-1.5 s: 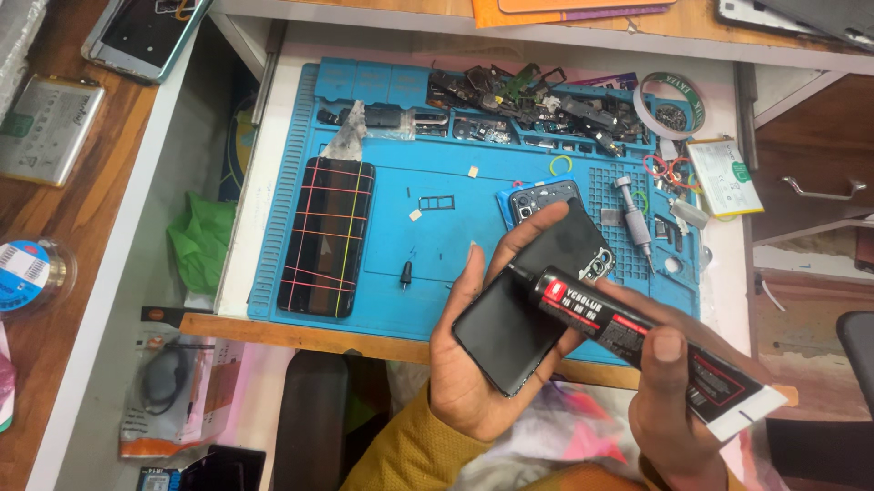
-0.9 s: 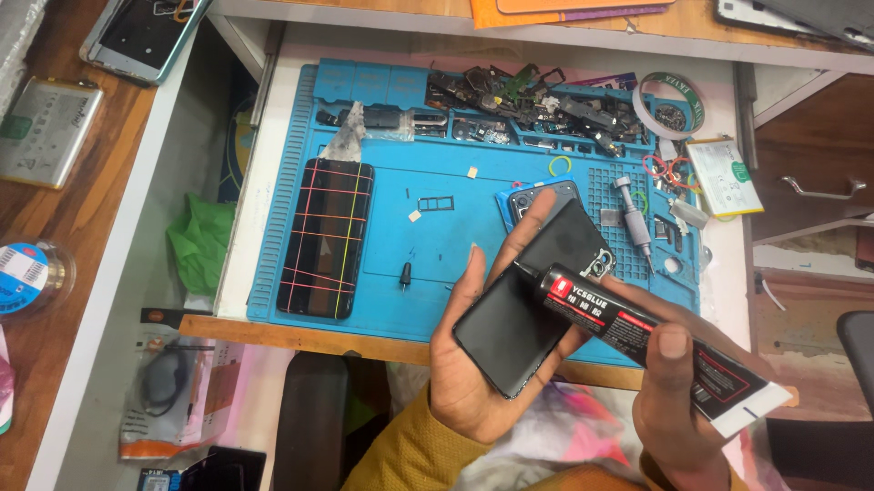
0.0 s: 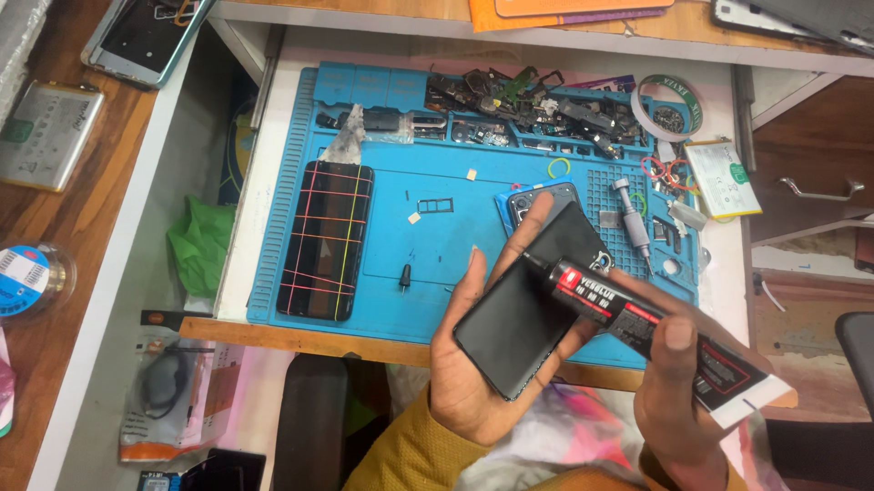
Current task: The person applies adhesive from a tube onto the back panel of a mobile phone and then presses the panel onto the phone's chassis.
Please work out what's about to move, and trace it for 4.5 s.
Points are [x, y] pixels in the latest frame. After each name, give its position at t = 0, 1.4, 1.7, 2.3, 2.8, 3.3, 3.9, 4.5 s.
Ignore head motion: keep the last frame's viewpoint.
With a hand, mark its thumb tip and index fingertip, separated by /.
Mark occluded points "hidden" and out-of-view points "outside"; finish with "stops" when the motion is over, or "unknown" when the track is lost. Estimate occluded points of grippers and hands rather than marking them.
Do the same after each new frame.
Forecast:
black and red glue tube: [658, 337] [733, 238] [706, 262] [705, 341] [675, 345] [673, 347] [679, 328] [679, 329]
phone back panel, blue outside and black inside: [529, 304] [552, 317] [545, 332] [524, 326] stops
left hand: [471, 250]/[545, 200] [502, 265]/[578, 215] [494, 254]/[587, 221] [479, 247]/[565, 209] stops
right hand: [677, 318]/[634, 292] [814, 251]/[729, 212] [782, 266]/[696, 228] [719, 342]/[679, 299] [674, 336]/[651, 298] [673, 339]/[653, 301] [686, 313]/[658, 280] [686, 314]/[659, 284]

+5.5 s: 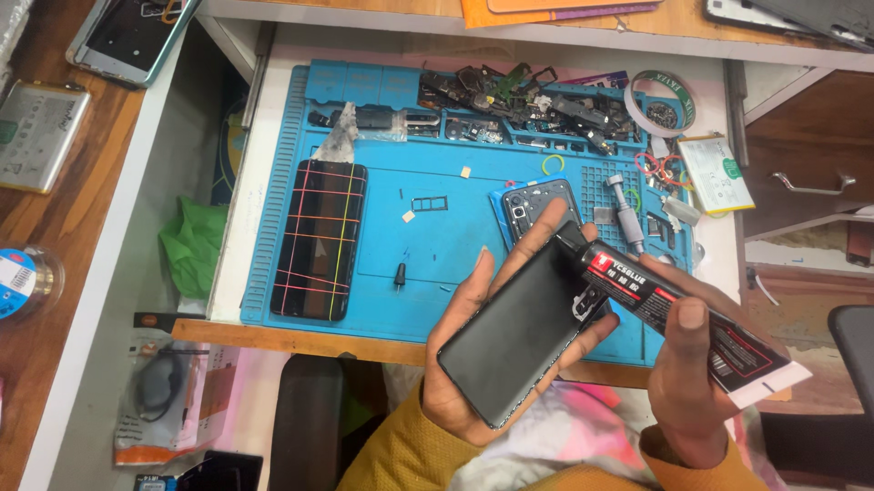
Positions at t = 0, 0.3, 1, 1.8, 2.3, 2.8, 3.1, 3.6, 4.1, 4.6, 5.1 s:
black and red glue tube: [683, 318] [687, 313] [681, 309] [688, 301] [691, 303] [690, 303] [694, 305] [693, 304] [688, 305] [766, 289] [782, 270]
phone back panel, blue outside and black inside: [524, 326] [524, 326] [522, 325] [525, 323] [521, 322] [523, 323] [520, 320] [521, 321] [524, 324] [523, 323] [499, 330]
left hand: [480, 248]/[560, 205] [482, 248]/[561, 206] [478, 249]/[556, 205] [481, 251]/[558, 204] [478, 250]/[555, 204] [482, 254]/[557, 208] [475, 248]/[553, 201] [478, 248]/[557, 203] [483, 253]/[559, 206] [462, 246]/[557, 192] [487, 340]/[486, 191]
right hand: [690, 301]/[659, 280] [694, 300]/[665, 276] [690, 295]/[661, 271] [698, 286]/[669, 264] [699, 287]/[674, 268] [698, 288]/[672, 266] [703, 285]/[676, 268] [701, 292]/[674, 266] [699, 294]/[671, 265] [820, 292]/[768, 252] [840, 271]/[771, 251]

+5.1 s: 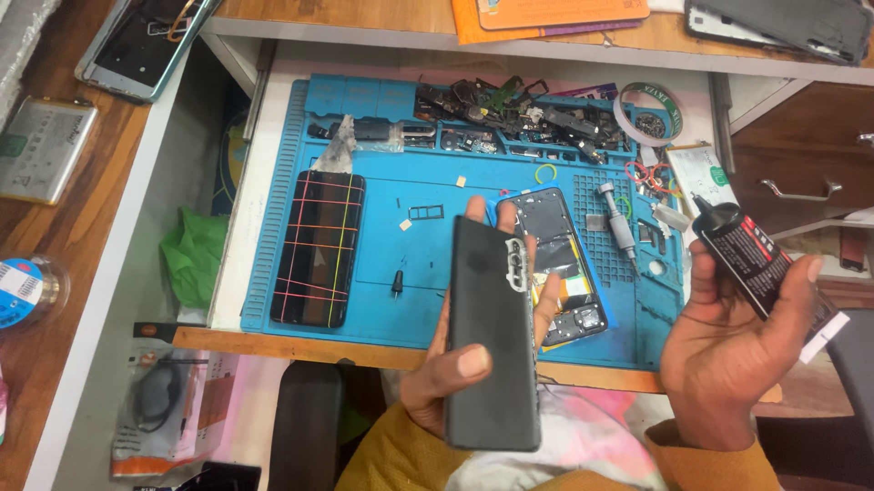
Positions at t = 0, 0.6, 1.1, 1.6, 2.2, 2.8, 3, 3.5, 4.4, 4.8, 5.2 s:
black and red glue tube: [765, 273] [742, 286] [631, 363] [627, 369] [634, 375] [648, 363] [652, 359] [660, 356] [603, 248] [449, 241] [335, 246]
phone back panel, blue outside and black inside: [493, 334] [507, 324] [513, 332] [521, 336] [525, 337] [526, 335] [524, 334] [524, 334] [563, 368] [403, 310] [305, 307]
left hand: [481, 343]/[479, 200] [411, 269]/[476, 195] [436, 285]/[508, 217] [450, 292]/[524, 224] [456, 296]/[530, 226] [456, 297]/[528, 226] [452, 297]/[526, 228] [454, 298]/[525, 226] [538, 358]/[584, 247] [335, 329]/[418, 196] [146, 335]/[261, 191]
right hand: [819, 273]/[754, 255] [797, 285]/[741, 260] [636, 359]/[610, 309] [630, 363]/[599, 311] [643, 371]/[607, 321] [656, 357]/[624, 315] [659, 355]/[628, 314] [666, 349]/[633, 311] [662, 269]/[610, 281] [596, 258]/[530, 248] [413, 299]/[416, 270]

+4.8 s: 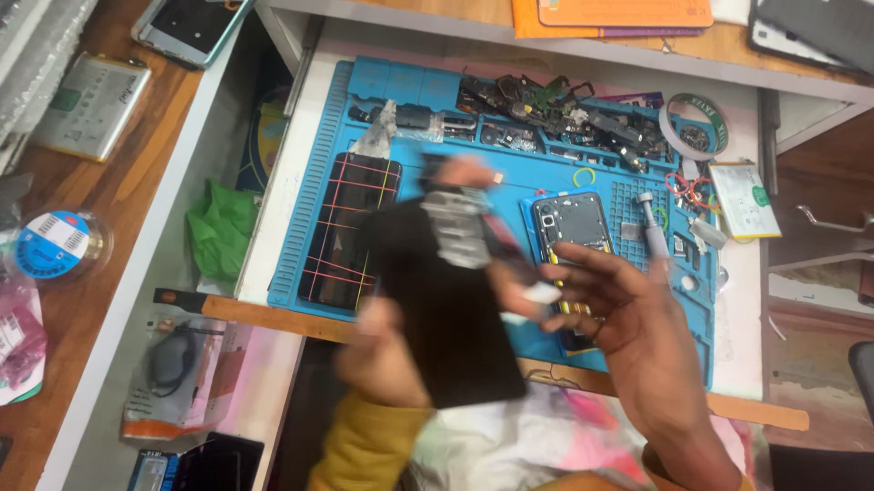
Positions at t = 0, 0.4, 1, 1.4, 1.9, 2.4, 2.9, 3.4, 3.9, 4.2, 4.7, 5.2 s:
black and red glue tube: [494, 235] [376, 230] [540, 259] [552, 272] [554, 275] [552, 274] [548, 272] [409, 194] [445, 244] stops
phone back panel, blue outside and black inside: [444, 300] [341, 289] [493, 358] [506, 366] [505, 366] [506, 367] [502, 364] [413, 292] [413, 292] [426, 293] [459, 325] [481, 335]
small black glue cap: hidden hidden [590, 187] [614, 207] [604, 210] [602, 211] [572, 230] [399, 158] [448, 163] stops
left hand: [383, 312]/[462, 187] [188, 302]/[307, 169] [480, 397]/[566, 268] [508, 409]/[575, 285] [507, 415]/[572, 288] [508, 414]/[571, 287] [503, 398]/[566, 282] [354, 214]/[434, 191] [350, 218]/[427, 186] [348, 228]/[426, 179] [351, 243]/[455, 179] [402, 259]/[483, 189]
right hand: [638, 265]/[566, 250] [440, 291]/[446, 263] [603, 183]/[587, 154] [626, 205]/[613, 178] [621, 207]/[612, 180] [619, 208]/[610, 179] [593, 224]/[585, 193] [499, 285]/[492, 263] [479, 307]/[465, 289] [498, 292]/[474, 300] [535, 307]/[493, 321] [550, 316]/[451, 325]

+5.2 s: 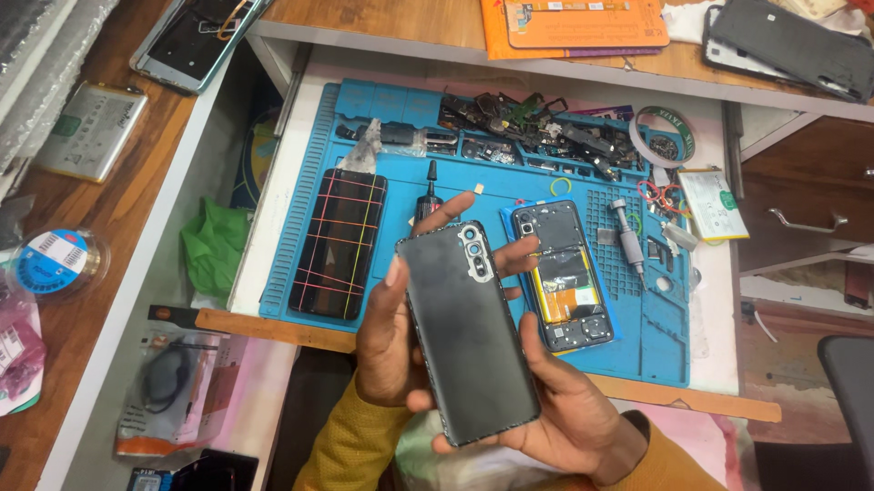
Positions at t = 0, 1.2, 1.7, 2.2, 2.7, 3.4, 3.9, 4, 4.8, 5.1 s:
phone back panel, blue outside and black inside: [468, 333] [768, 250] [754, 241] [704, 222] [714, 224] [717, 225] [625, 267] [596, 265] [567, 269] [567, 271]
left hand: [391, 258]/[467, 195] [386, 239]/[404, 240] [463, 277]/[447, 251] [552, 311]/[579, 228] [552, 334]/[579, 292] [598, 368]/[606, 313] [555, 306]/[555, 297] [523, 266]/[519, 256] [520, 278]/[514, 255] [523, 280]/[514, 255]
right hand: [534, 315]/[441, 327] [870, 295]/[735, 222] [819, 257]/[720, 210] [755, 221]/[676, 200] [757, 225]/[693, 206] [763, 232]/[698, 209] [604, 293]/[647, 240] [573, 297]/[622, 238] [545, 306]/[595, 244] [546, 304]/[596, 245]

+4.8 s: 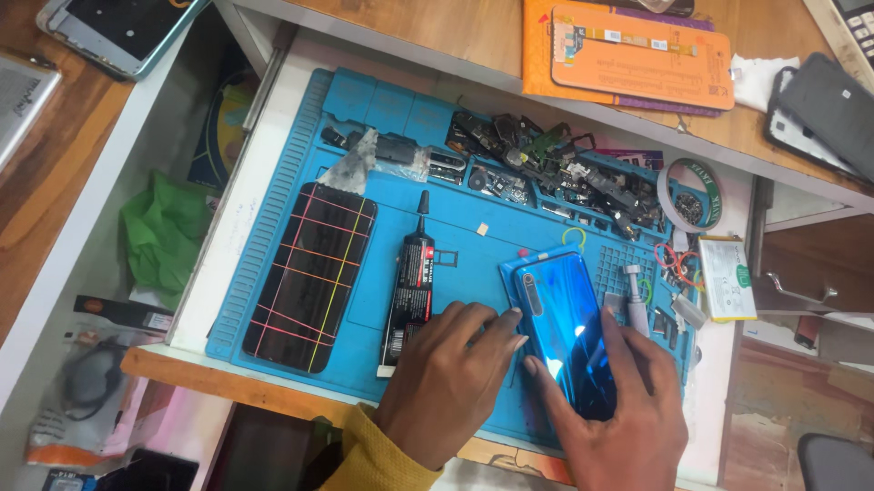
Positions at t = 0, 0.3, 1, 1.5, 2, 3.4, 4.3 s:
left hand: [518, 348]/[515, 316] [520, 349]/[514, 316] [520, 359]/[521, 303] [519, 354]/[519, 299] [538, 356]/[516, 297] [565, 377]/[515, 277] [533, 385]/[540, 292]
right hand: [537, 369]/[607, 313] [538, 368]/[607, 313] [540, 369]/[602, 314] [555, 356]/[598, 303] [553, 348]/[559, 290] [594, 348]/[605, 305] [596, 391]/[592, 343]

